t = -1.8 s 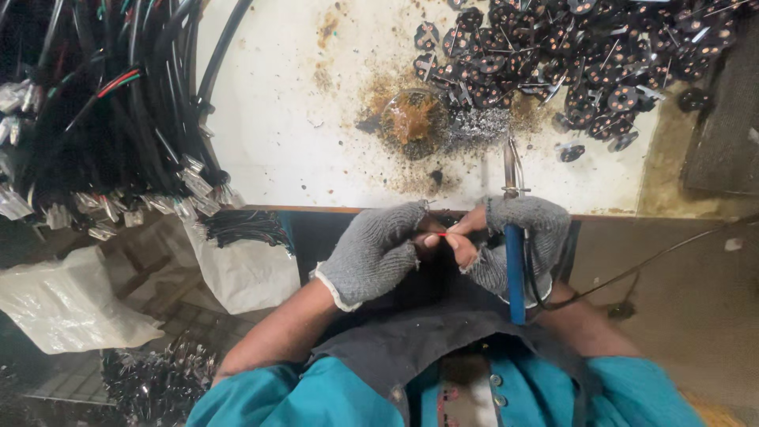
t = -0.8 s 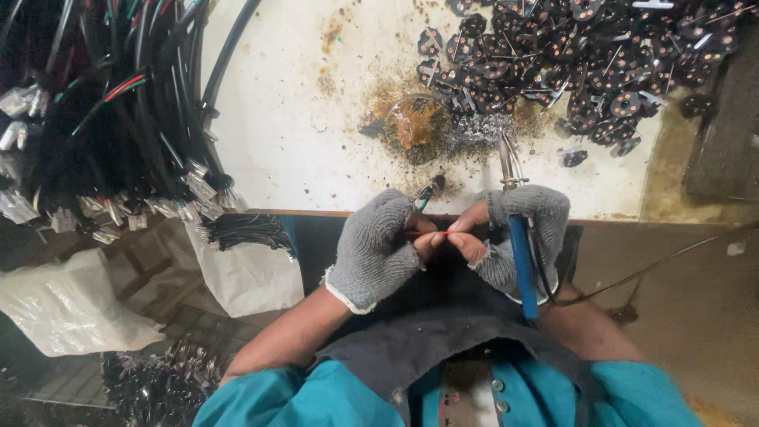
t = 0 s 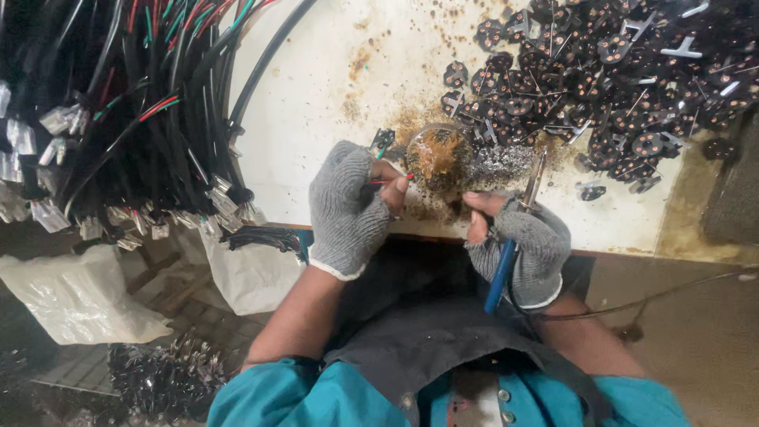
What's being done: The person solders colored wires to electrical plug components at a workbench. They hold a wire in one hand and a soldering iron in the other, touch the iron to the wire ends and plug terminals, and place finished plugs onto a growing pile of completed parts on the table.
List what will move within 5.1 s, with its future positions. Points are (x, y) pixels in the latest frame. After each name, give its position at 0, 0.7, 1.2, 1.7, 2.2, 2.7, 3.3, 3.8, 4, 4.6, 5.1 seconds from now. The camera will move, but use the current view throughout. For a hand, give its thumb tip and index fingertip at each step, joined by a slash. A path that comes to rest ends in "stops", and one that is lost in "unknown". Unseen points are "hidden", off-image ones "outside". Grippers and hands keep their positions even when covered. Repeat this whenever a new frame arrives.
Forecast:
blue-handled soldering iron: (514, 235) (529, 250) (524, 322) (573, 333) (514, 328) (527, 284) (542, 336) (508, 329) (489, 307) (498, 347) (496, 352)
black cable with plug disc attached: (376, 174) (393, 188) (385, 240) (449, 319) (473, 309) (469, 263) (469, 284) (444, 266) (435, 250) (428, 274) (427, 279)
left hand: (406, 179)/(389, 180) (420, 189)/(407, 189) (415, 237)/(401, 241) (463, 349)/(448, 339) (464, 337)/(459, 322) (464, 282)/(467, 264) (466, 282)/(464, 280) (443, 272)/(439, 269) (433, 261)/(432, 255) (426, 287)/(429, 275) (426, 296)/(420, 284)
right hand: (477, 210)/(480, 211) (488, 225)/(511, 228) (482, 307)/(471, 287) (497, 315)/(513, 287) (491, 307)/(491, 315) (486, 274)/(499, 271) (498, 353)/(509, 301) (483, 311)/(483, 298) (476, 305)/(466, 302) (470, 333)/(470, 318) (469, 337)/(467, 320)

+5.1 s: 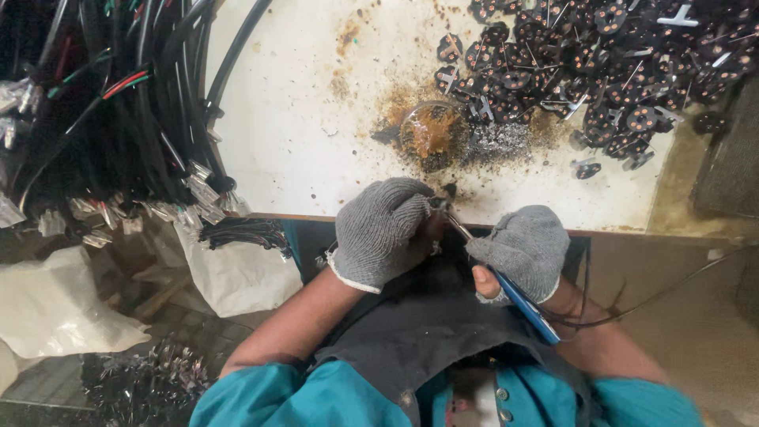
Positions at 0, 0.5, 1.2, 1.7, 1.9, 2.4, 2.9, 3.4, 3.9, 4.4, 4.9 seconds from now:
blue-handled soldering iron: (496, 274) (491, 280) (523, 240) (503, 237) (550, 213) (507, 232) (505, 238) (536, 240) (589, 284) (572, 279) (551, 279)
black cable with plug disc attached: (434, 208) (434, 211) (434, 207) (430, 208) (438, 203) (438, 209) (438, 212) (407, 253) (482, 263) (478, 257) (477, 253)
left hand: (433, 225)/(428, 211) (434, 224)/(431, 213) (432, 217)/(430, 210) (425, 226)/(424, 207) (432, 217)/(431, 203) (434, 225)/(435, 206) (433, 232)/(433, 211) (385, 273)/(376, 252) outside outside unknown
right hand: (471, 264)/(469, 248) (462, 272)/(462, 257) (479, 240)/(484, 216) (464, 222)/(453, 205) (494, 201)/(492, 189) (464, 218)/(455, 202) (460, 222)/(452, 205) (478, 228)/(475, 216) (503, 272)/(512, 262) (496, 263)/(499, 253) (489, 269)/(486, 260)

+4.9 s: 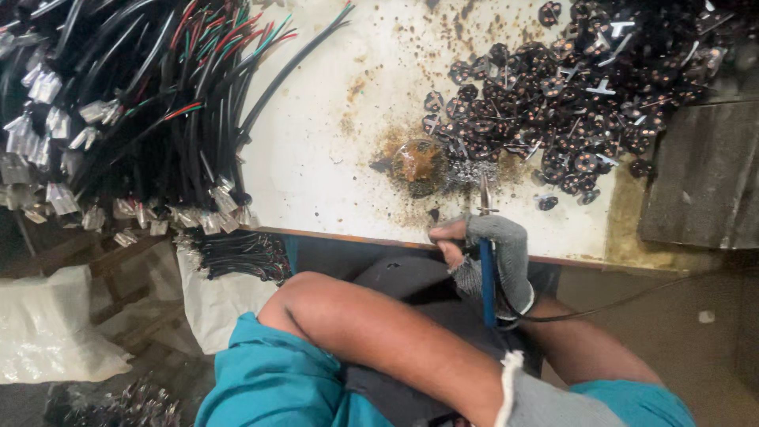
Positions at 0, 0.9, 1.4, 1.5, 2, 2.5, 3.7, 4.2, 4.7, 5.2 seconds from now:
blue-handled soldering iron: (486, 247) (536, 256) (497, 240) (497, 238) (550, 238) (471, 253) (606, 262) (602, 251) (503, 242) (484, 226)
black cable with plug disc attached: (436, 229) (485, 226) (442, 232) (442, 231) (412, 246) (415, 234) hidden hidden hidden hidden
right hand: (444, 240)/(443, 234) (495, 233)/(509, 232) (448, 240)/(454, 226) (448, 238)/(454, 225) (500, 230)/(510, 222) (451, 226)/(442, 217) (566, 229)/(566, 232) (560, 217)/(557, 223) (474, 236)/(476, 235) (464, 241)/(463, 230)

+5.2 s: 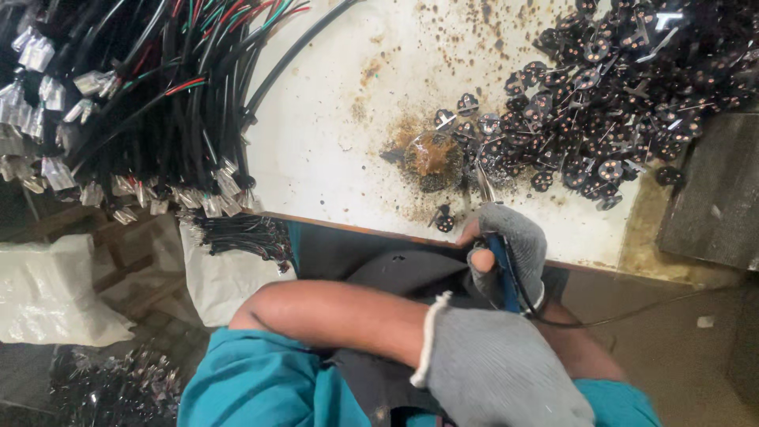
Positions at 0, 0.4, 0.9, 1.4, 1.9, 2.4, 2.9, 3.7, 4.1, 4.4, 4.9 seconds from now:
blue-handled soldering iron: (496, 243) (509, 233) (500, 237) (502, 222) (468, 267) (464, 272) (465, 269) (455, 268) (456, 265) (457, 264) (455, 255)
black round plug disc: (444, 219) (444, 219) (440, 219) (437, 218) (420, 234) (426, 228) (428, 229) (422, 226) (421, 220) (419, 220) (423, 215)
left hand: outside/(561, 419) (422, 269)/(424, 247) (431, 221)/(429, 194) (426, 217)/(426, 194) (409, 225)/(408, 204) (410, 222)/(425, 202) (407, 229)/(428, 202) (412, 218)/(411, 212) (418, 212)/(421, 199) (420, 204)/(419, 199) (417, 211)/(423, 197)
right hand: (472, 261)/(471, 242) (484, 243)/(482, 227) (466, 244)/(482, 237) (472, 220)/(480, 217) (447, 259)/(449, 264) (447, 263)/(445, 274) (449, 261)/(440, 270) (460, 259)/(430, 264) (462, 260)/(427, 260) (463, 261)/(427, 258) (466, 248)/(429, 250)

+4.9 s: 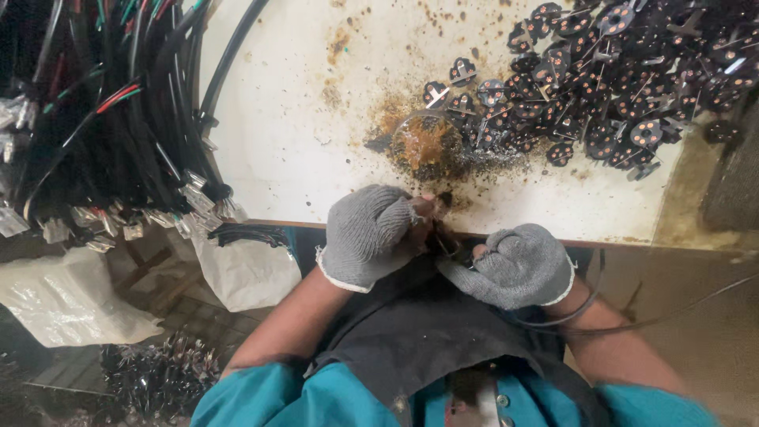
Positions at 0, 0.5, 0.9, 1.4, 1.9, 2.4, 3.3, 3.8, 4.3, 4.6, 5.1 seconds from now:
blue-handled soldering iron: (473, 267) (471, 265) (509, 299) (529, 286) (510, 283) (509, 281) (532, 252) (504, 225) (507, 233) (514, 238) (496, 226)
left hand: (424, 225)/(429, 210) (422, 223)/(423, 216) (407, 235)/(429, 209) (419, 253)/(432, 222) (422, 225)/(430, 216) (419, 237)/(426, 219) (409, 233)/(426, 203) (406, 235)/(412, 214) (402, 232)/(414, 210) (401, 239)/(411, 215) (403, 237)/(410, 219)
right hand: (486, 256)/(442, 263) (479, 258)/(440, 262) (480, 284)/(476, 275) (498, 280)/(497, 270) (476, 269)/(492, 276) (478, 268)/(484, 264) (503, 258)/(509, 231) (473, 210)/(478, 196) (470, 219)/(479, 209) (485, 228)/(492, 218) (465, 212)/(474, 197)

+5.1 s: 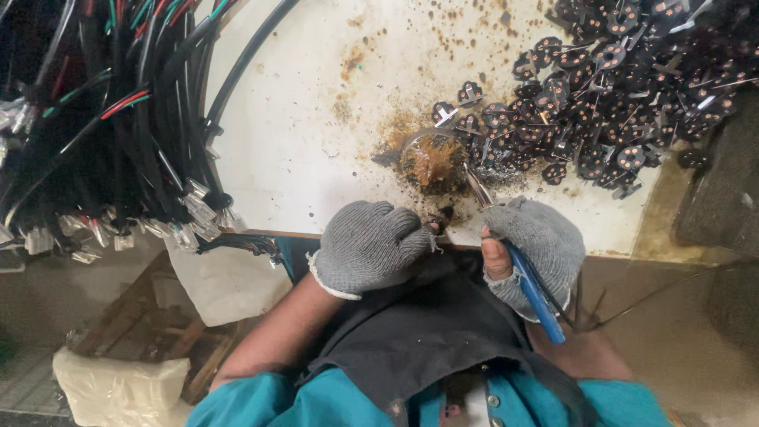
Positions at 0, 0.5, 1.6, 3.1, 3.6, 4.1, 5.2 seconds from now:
blue-handled soldering iron: (511, 251) (514, 254) (539, 257) (560, 278) (536, 306) (537, 264) (516, 239)
black cable with red and green wires: hidden hidden hidden (462, 272) (438, 266) (445, 261) (389, 182)
left hand: (416, 257)/(424, 240) (422, 259)/(423, 238) (393, 238)/(395, 234) (463, 279)/(455, 260) (454, 277)/(451, 269) (455, 269)/(441, 261) (409, 181)/(391, 178)
right hand: (482, 238)/(490, 224) (486, 242)/(491, 229) (489, 256)/(498, 246) (482, 285)/(482, 269) (473, 281)/(490, 283) (473, 266)/(474, 256) (467, 220)/(483, 220)

